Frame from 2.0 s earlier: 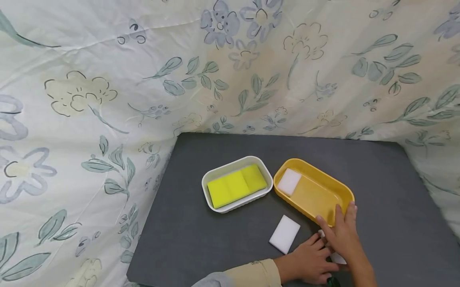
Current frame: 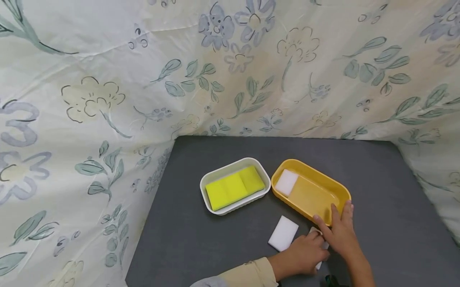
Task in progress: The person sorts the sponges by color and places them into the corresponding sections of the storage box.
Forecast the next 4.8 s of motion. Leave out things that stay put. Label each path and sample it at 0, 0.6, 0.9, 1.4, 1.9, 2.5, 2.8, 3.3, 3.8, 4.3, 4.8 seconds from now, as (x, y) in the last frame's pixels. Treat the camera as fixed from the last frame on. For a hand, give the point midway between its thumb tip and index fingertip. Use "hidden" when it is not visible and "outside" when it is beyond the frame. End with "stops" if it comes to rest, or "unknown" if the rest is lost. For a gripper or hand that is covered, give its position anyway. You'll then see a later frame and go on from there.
white sponge: (320, 249) (317, 254) (315, 261) (311, 256) (304, 232) (306, 219) (305, 205) (308, 204) (310, 200) (305, 196) (302, 195)
left hand: (324, 267) (316, 266) (317, 271) (313, 265) (307, 242) (311, 227) (312, 211) (311, 211) (316, 218) (311, 220) (307, 217)

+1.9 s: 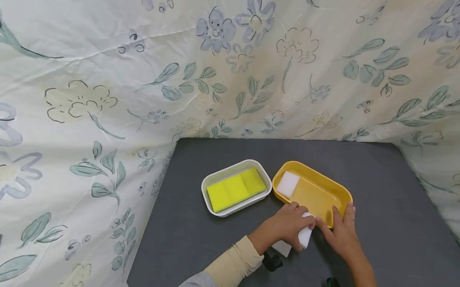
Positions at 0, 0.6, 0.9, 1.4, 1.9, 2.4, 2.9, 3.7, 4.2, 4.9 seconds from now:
white sponge: (305, 231) (307, 218) (306, 204) (309, 204) (311, 200) (306, 196) (303, 195) stops
white sponge: (282, 246) (282, 246) (282, 246) (282, 246) (282, 246) (282, 246) (282, 246) (282, 246) (294, 238) (296, 241)
left hand: (309, 242) (312, 226) (313, 211) (312, 211) (318, 218) (313, 220) (309, 217) (306, 254) (299, 252) (299, 246)

